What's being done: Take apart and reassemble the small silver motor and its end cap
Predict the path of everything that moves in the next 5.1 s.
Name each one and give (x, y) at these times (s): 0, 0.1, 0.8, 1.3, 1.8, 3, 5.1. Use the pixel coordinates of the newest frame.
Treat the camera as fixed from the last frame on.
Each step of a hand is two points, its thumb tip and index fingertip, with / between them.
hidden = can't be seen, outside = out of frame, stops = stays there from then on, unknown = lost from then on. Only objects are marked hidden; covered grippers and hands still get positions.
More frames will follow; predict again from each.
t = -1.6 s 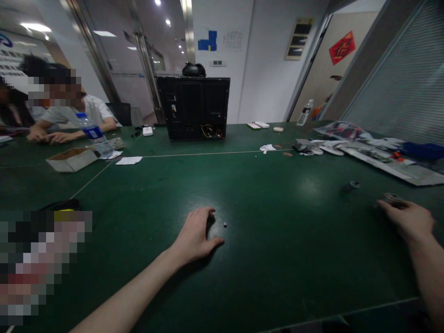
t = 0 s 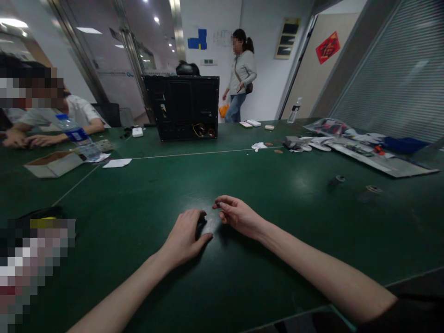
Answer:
right hand: (220, 205)/(217, 202) (219, 207)/(215, 203) (218, 206)/(217, 204) (218, 206)/(215, 207) (215, 209)/(212, 209) (215, 213)/(209, 208) (374, 189)/(372, 190)

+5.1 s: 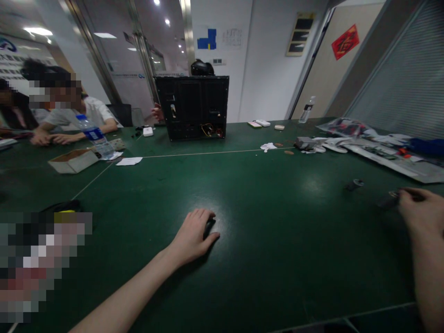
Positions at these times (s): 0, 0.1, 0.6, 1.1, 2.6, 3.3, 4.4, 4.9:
small silver motor: (356, 185) (356, 185) (356, 185) hidden (213, 225) (216, 224) (217, 222) (218, 220)
right hand: (400, 195)/(398, 196) (399, 199)/(401, 198) (395, 191)/(406, 186) (354, 185)/(355, 186) (219, 232)/(214, 216) (219, 240)/(213, 214) (220, 236)/(215, 212) (221, 235)/(215, 210)

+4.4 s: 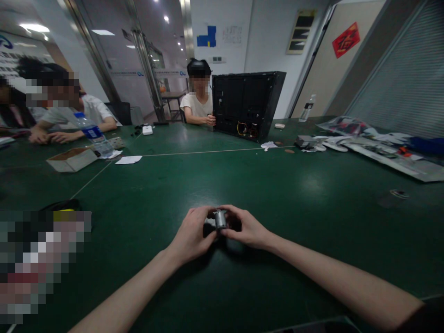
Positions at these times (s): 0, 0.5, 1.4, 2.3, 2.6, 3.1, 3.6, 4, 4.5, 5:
right hand: (223, 235)/(217, 211) (224, 233)/(217, 208) (225, 234)/(219, 208) (230, 232)/(221, 209) (229, 233)/(221, 207) (228, 234)/(220, 207) (226, 233)/(220, 207) (227, 232)/(220, 217) (227, 234)/(219, 224) (233, 213)/(228, 210)

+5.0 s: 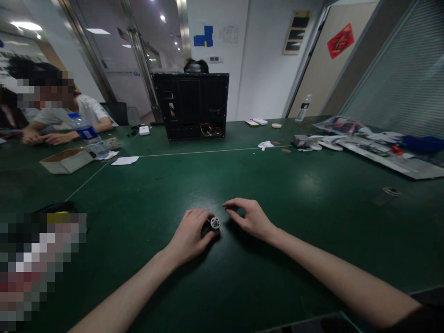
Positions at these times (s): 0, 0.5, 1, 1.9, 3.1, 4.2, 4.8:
small silver motor: (215, 223) (214, 223) (226, 201) hidden (345, 180) stops
tiny metal piece: hidden hidden hidden (225, 222) (219, 224) (223, 210) (226, 209)
left hand: (216, 232)/(217, 222) (215, 232)/(216, 220) (218, 239)/(214, 211) (220, 238)/(215, 212) (219, 237)/(216, 222) stops
right hand: (228, 213)/(223, 211) (225, 228)/(220, 218) (227, 207)/(224, 199) unknown

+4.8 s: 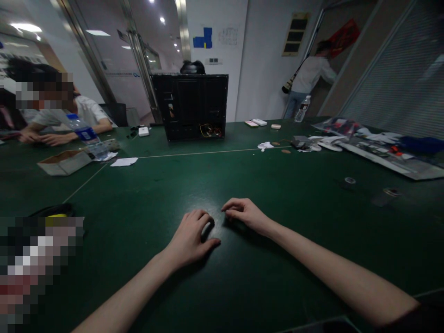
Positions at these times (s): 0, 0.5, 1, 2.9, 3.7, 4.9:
large silver cylindrical motor housing: (388, 196) (388, 196) hidden (330, 162) (223, 226) (219, 226)
left hand: (220, 241)/(217, 225) (218, 242)/(214, 226) (220, 241)/(216, 225) (219, 241)/(215, 225) (221, 244)/(219, 223) (220, 245)/(219, 214)
right hand: (226, 213)/(222, 211) (336, 163)/(335, 161) (352, 180)/(351, 179) (325, 166)/(328, 155) (225, 236)/(217, 219) (223, 227)/(217, 214)

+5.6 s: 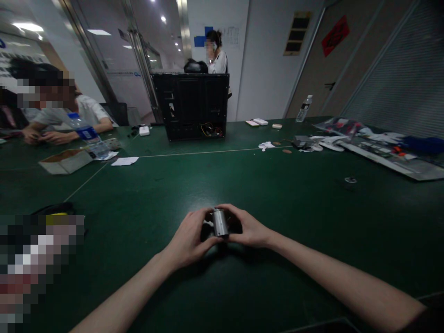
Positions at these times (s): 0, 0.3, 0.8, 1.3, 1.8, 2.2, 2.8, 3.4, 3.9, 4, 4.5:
left hand: (219, 239)/(216, 214) (220, 243)/(217, 218) (220, 249)/(217, 215) (219, 243)/(216, 217) (218, 242)/(215, 217) (220, 244)/(216, 218) (216, 240)/(216, 217) (220, 244)/(216, 217) (218, 238)/(216, 222) (217, 237)/(216, 225) (216, 240)/(220, 228)
right hand: (224, 244)/(216, 210) (225, 247)/(216, 214) (224, 250)/(217, 213) (223, 247)/(216, 212) (225, 244)/(216, 213) (225, 247)/(216, 213) (222, 248)/(217, 212) (224, 248)/(216, 212) (220, 247)/(213, 217) (221, 246)/(212, 219) (222, 228)/(218, 227)

